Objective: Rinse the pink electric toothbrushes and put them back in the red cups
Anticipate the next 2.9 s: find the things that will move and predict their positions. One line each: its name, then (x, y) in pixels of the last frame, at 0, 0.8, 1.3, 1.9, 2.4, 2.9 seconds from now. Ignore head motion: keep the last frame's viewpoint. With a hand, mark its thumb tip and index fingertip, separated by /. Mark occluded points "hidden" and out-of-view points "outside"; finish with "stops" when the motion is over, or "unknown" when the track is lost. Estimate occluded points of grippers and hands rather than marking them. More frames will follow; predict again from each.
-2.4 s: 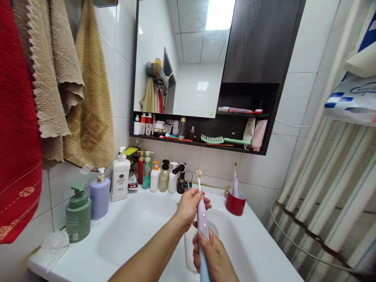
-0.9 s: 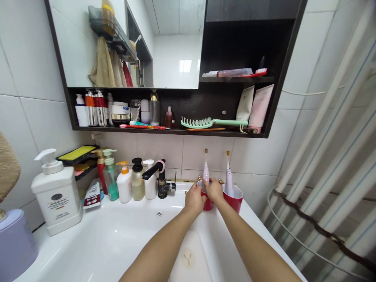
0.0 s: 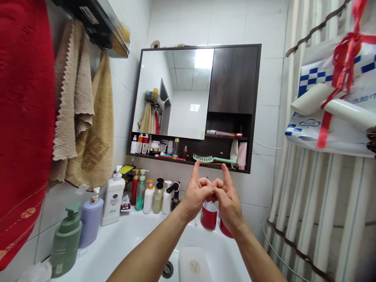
pink Hello Kitty electric toothbrush: (227, 205) (227, 205) (233, 215) (197, 241) (178, 243) (188, 267)
red cup with gold handle: (226, 226) (225, 219) (233, 234) (201, 270) (198, 263) (192, 255)
white toothbrush head with yellow bristles: (225, 186) (225, 186) (231, 191) (194, 210) (174, 197) (196, 215)
left hand: (215, 186)/(199, 162) (195, 249)/(192, 265) unknown
right hand: (214, 185)/(223, 166) (220, 209)/(221, 216) (231, 228)/(234, 231) (202, 267)/(202, 267) (200, 250)/(200, 245) (194, 223)/(189, 228)

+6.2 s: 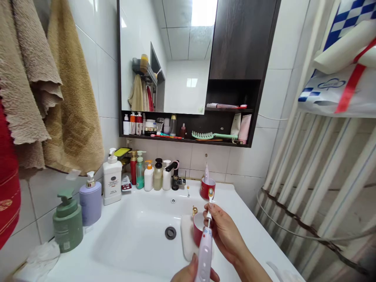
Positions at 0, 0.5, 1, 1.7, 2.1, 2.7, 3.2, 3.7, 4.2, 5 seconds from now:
pink Hello Kitty electric toothbrush: hidden hidden (196, 264) outside (204, 263) (203, 263) (201, 246) (202, 245) (200, 244) (215, 203)
red cup with gold handle: (199, 230) (199, 230) (199, 230) (199, 230) (199, 230) (199, 230) (199, 230) (199, 230) (199, 230) (207, 233)
white toothbrush head with yellow bristles: (210, 201) (209, 204) (203, 205) (206, 208) (214, 200) (210, 199) (208, 187) (207, 187) (205, 188) (233, 172)
right hand: (209, 204)/(207, 210) (208, 210)/(204, 213) (206, 211)/(200, 220) (209, 212)/(204, 221) (209, 207)/(205, 216) (209, 205)/(205, 216) (207, 196)/(204, 206) (207, 197)/(202, 206) (205, 197)/(202, 206) (214, 198)/(217, 188)

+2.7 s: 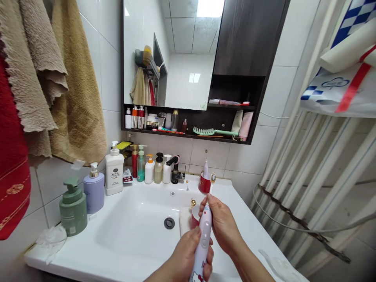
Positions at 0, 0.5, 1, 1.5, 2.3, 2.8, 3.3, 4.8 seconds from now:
plain pink electric toothbrush: (206, 169) (206, 169) (206, 169) (206, 169) (206, 169) (206, 169) (206, 169) (199, 193)
pink Hello Kitty electric toothbrush: (203, 239) (203, 226) (203, 226) (201, 227) (212, 194) (208, 201) (227, 177) (222, 171)
red cup with gold handle: (204, 184) (204, 184) (204, 184) (204, 184) (204, 184) (204, 184) (204, 184) (200, 220)
red cup with gold handle: (196, 217) (196, 217) (196, 217) (196, 217) (203, 222) (204, 221) (227, 192) (223, 185)
white toothbrush head with yellow bristles: (212, 184) (211, 175) (210, 176) (208, 178) (230, 165) (211, 181) (226, 159) (223, 156)
left hand: (195, 221)/(211, 241) (197, 218)/(206, 233) (197, 218)/(206, 231) (196, 219)/(205, 233) (199, 222)/(198, 211) (202, 226)/(206, 218) (227, 194)/(227, 188) (198, 214)/(196, 203)
right hand: (209, 195)/(204, 204) (207, 186)/(203, 195) (207, 187)/(202, 195) (205, 187)/(201, 195) (212, 189)/(215, 181) (207, 204)/(206, 198) (227, 179)/(226, 178) (198, 190)/(197, 191)

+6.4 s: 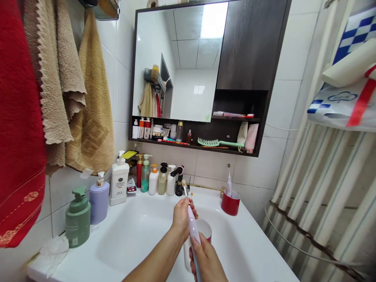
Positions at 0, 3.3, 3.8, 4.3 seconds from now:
plain pink electric toothbrush: (193, 230) (202, 235) (204, 234) (206, 234)
left hand: (189, 197)/(190, 200) (197, 194)/(200, 207) (199, 194)/(203, 204) (204, 197)/(206, 205)

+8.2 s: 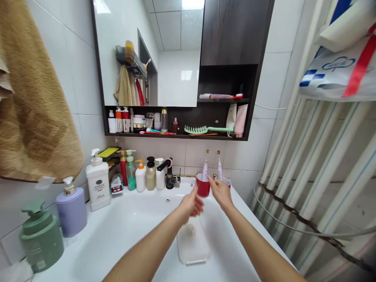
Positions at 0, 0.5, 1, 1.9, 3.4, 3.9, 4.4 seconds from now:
pink Hello Kitty electric toothbrush: (220, 172) (228, 182) (204, 213) (186, 243) (177, 229) (180, 233) (184, 238)
red cup with gold handle: (224, 186) (226, 199) (199, 237) (196, 232) stops
white toothbrush head with yellow bristles: (219, 157) (230, 163) (210, 191) (195, 182) (191, 188) (190, 187) (198, 188)
left hand: (196, 186)/(202, 205) (203, 203)/(203, 208) (209, 217)/(207, 212) (183, 227)/(191, 240) (170, 219)/(181, 233) unknown
right hand: (211, 176)/(213, 186) (225, 196)/(226, 197) (201, 238)/(198, 230) (188, 202)/(185, 199) (185, 191)/(186, 192) (186, 187)/(188, 186) (192, 195)/(192, 197)

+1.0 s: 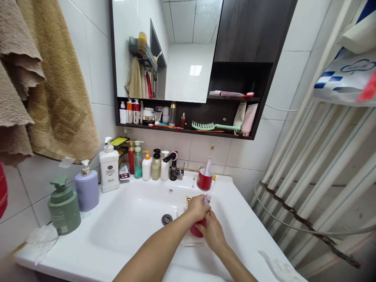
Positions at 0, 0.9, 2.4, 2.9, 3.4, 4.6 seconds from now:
pink Hello Kitty electric toothbrush: (205, 203) (188, 224) (179, 212) (182, 216) (186, 219) hidden
white toothbrush head with yellow bristles: (213, 184) (200, 173) (194, 181) (193, 180) (201, 179) (194, 192)
left hand: (210, 206)/(208, 201) (188, 208)/(194, 220) (174, 204)/(183, 217) unknown
right hand: (201, 223)/(199, 216) (194, 189)/(191, 186) (188, 183)/(189, 184) (189, 180)/(191, 179) (196, 185)/(195, 187) (189, 201)/(192, 210)

